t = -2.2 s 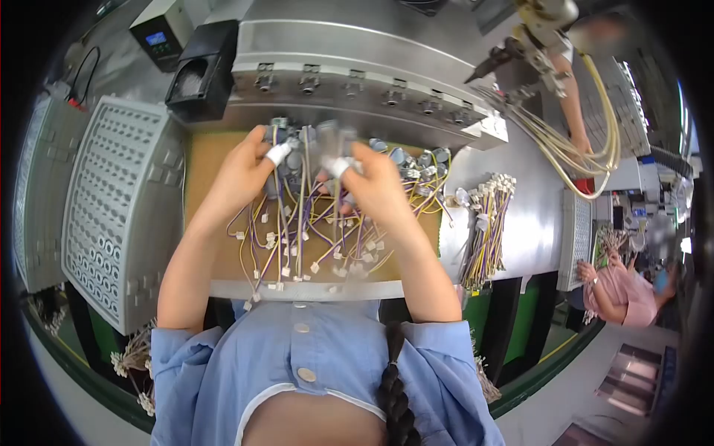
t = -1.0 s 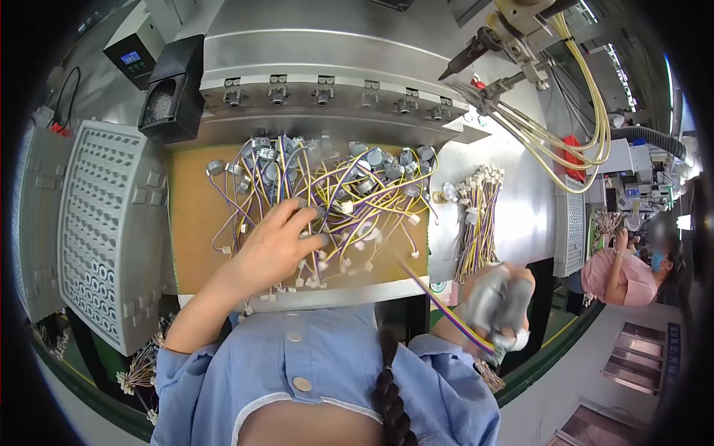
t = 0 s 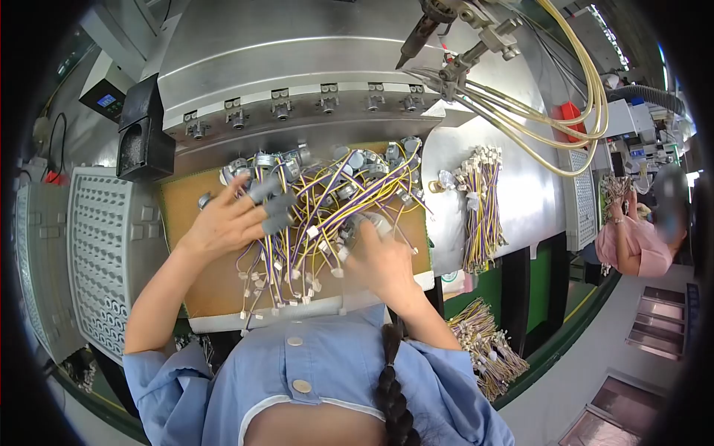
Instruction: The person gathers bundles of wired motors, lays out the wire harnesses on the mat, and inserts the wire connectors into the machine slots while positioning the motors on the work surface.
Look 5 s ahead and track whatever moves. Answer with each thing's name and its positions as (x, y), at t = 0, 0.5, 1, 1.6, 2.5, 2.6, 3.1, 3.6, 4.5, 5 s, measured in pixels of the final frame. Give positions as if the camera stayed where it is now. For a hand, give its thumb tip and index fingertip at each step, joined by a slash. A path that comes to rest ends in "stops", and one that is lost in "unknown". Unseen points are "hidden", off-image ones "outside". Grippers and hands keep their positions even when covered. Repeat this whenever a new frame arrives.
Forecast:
bundle of motors with purple and yellow wires: (312, 206) (319, 210) (332, 202) (331, 209) (180, 257) (178, 242) (170, 237) (223, 201) (162, 250) (180, 251)
left hand: (258, 222)/(279, 213) (268, 219)/(296, 203) (282, 206)/(309, 185) (339, 231)/(352, 232) (220, 238)/(199, 195) (184, 224)/(180, 195) (140, 222)/(154, 184) (146, 251)/(124, 204) (173, 243)/(161, 209) (161, 229)/(175, 194)
right hand: (348, 248)/(362, 217) (392, 259)/(384, 233) (320, 252)/(329, 219) (330, 289)/(342, 269) (188, 233)/(176, 216) (200, 219)/(175, 193) (292, 289)/(285, 247) (197, 204)/(196, 184) (280, 236)/(273, 212) (263, 228)/(229, 206)

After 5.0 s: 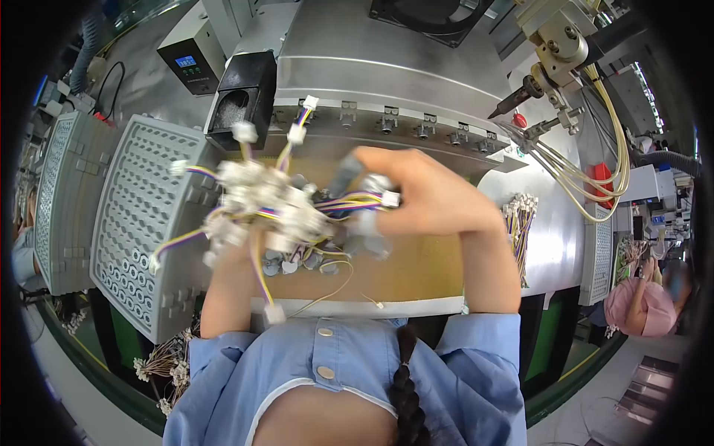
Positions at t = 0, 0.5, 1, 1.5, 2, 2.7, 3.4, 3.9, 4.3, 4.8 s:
bundle of motors with purple and yellow wires: (273, 217) (257, 201) (252, 214) (248, 213) (244, 212) (222, 216) (263, 214) (276, 216) (270, 219) (269, 212)
left hand: (250, 193)/(270, 166) (254, 175)/(270, 155) (236, 194)/(265, 156) (229, 200)/(238, 178) (230, 198)/(237, 174) (189, 192)/(209, 168) (258, 188)/(274, 167) (252, 186)/(282, 171) (251, 187)/(269, 172) (253, 185)/(274, 167)
right hand: (375, 215)/(347, 190) (322, 201)/(316, 183) (243, 198)/(261, 166) (372, 208)/(367, 194) (417, 207)/(409, 197) (379, 280)/(367, 269) (276, 185)/(276, 146) (390, 247)/(393, 230) (472, 223)/(462, 218) (374, 275)/(362, 259)

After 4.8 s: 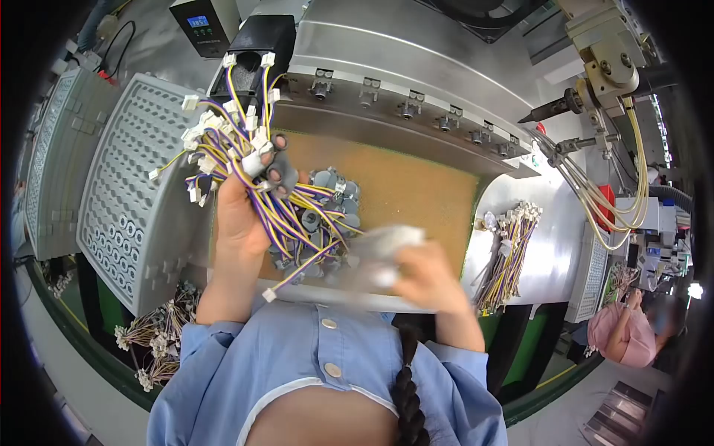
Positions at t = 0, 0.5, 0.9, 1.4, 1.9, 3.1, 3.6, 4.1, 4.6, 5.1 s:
bundle of motors with purple and yellow wires: (268, 190) (248, 200) (216, 227) (222, 208) (218, 203) (229, 200) (230, 206) (243, 203) (310, 197) (337, 198)
left hand: (254, 157)/(280, 140) (234, 177)/(256, 151) (193, 219)/(200, 156) (205, 197)/(212, 158) (201, 196)/(207, 158) (214, 200)/(220, 160) (227, 204)/(238, 159) (241, 202)/(257, 161) (333, 206)/(329, 160) (336, 246)/(348, 191)
right hand: (374, 270)/(364, 252) (526, 247)/(504, 207) (341, 240)/(338, 211) (394, 223)/(402, 210) (459, 230)/(458, 218) (390, 195)/(397, 180) (388, 204)/(389, 184) (441, 198)/(437, 169) (369, 223)/(357, 144) (352, 221)/(356, 183)

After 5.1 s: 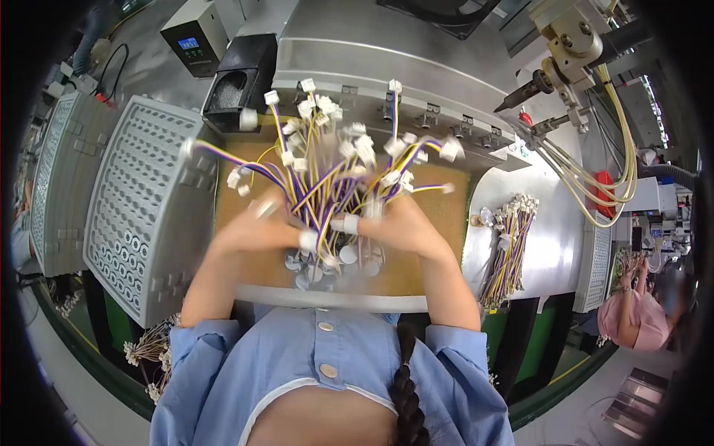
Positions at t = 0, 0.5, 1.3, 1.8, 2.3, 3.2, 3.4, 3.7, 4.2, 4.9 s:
bundle of motors with purple and yellow wires: (326, 201) (320, 210) (314, 213) (310, 209) (274, 220) (317, 222) (307, 220) (349, 217) (332, 214) (322, 205)
left hand: (326, 246)/(336, 193) (307, 231)/(308, 189) (254, 217)/(242, 171) (231, 192)/(240, 170) (217, 195)/(228, 169) (217, 199)/(223, 166) (231, 225)/(218, 156) (335, 214)/(328, 174) (295, 195)/(288, 156) (296, 204)/(291, 164)
right hand: (342, 222)/(343, 186) (344, 242)/(337, 213) (386, 217)/(376, 183) (361, 197)/(371, 167) (326, 257)/(328, 242) (406, 216)/(417, 172) (397, 212)/(387, 173) (416, 191)/(408, 161) (456, 202)/(423, 166) (444, 180)/(420, 124)

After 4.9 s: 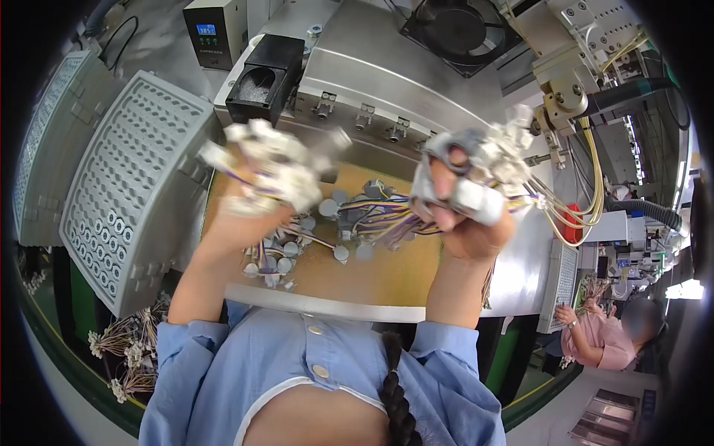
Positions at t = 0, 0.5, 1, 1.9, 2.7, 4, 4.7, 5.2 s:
bundle of motors with purple and yellow wires: (346, 206) (358, 220) (329, 214) (322, 210) (309, 213) (302, 204) (283, 205) (284, 212)
left hand: (307, 205)/(307, 167) (360, 252)/(367, 163) (333, 211)/(320, 181) (339, 211)/(338, 175) (313, 244)/(323, 247) (301, 217)/(306, 221) (257, 248)/(257, 236) (277, 265)/(278, 246)
right hand: (465, 194)/(450, 151) (332, 241)/(324, 199) (341, 230)/(354, 179) (440, 221)/(444, 201) (406, 203)/(408, 199) (385, 232)/(387, 216) (279, 234)/(280, 220) (299, 254)/(294, 232)

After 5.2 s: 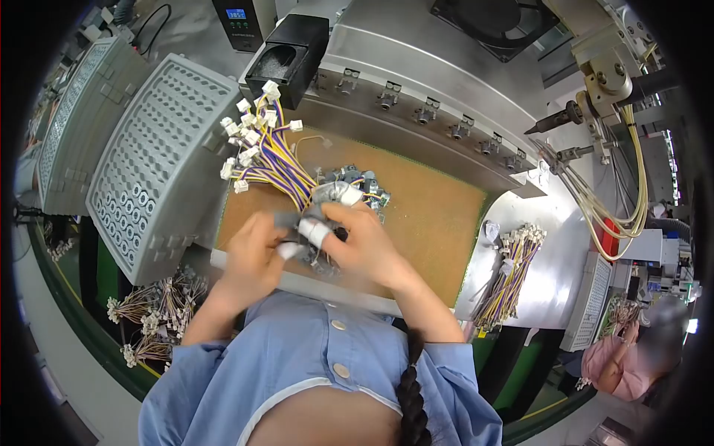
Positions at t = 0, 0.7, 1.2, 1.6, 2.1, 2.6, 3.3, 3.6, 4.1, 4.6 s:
bundle of motors with purple and yellow wires: (301, 192) (321, 198) (330, 191) (368, 195) (342, 194) (299, 177) (294, 202) (109, 314) (99, 312) (124, 306)
small white binding strip: (491, 231) (491, 231) (491, 231) (494, 230) (500, 229) (320, 185) (302, 211) (141, 309) hidden hidden
left hand: (290, 246)/(291, 226) (337, 177)/(344, 145) (340, 178)/(357, 143) (301, 199)/(330, 164) (316, 216)/(328, 183) (305, 186)/(304, 144) (277, 178)/(277, 178) (103, 306)/(91, 300) (86, 308)/(83, 309) (98, 282)/(83, 291)
right hand: (312, 236)/(311, 213) (370, 237)/(370, 220) (394, 212)/(404, 191) (477, 222)/(493, 202) (497, 234)/(506, 226) (313, 215)/(331, 181) (383, 242)/(385, 223) (417, 253)/(418, 235) (382, 251)/(379, 237) (336, 240)/(333, 226)

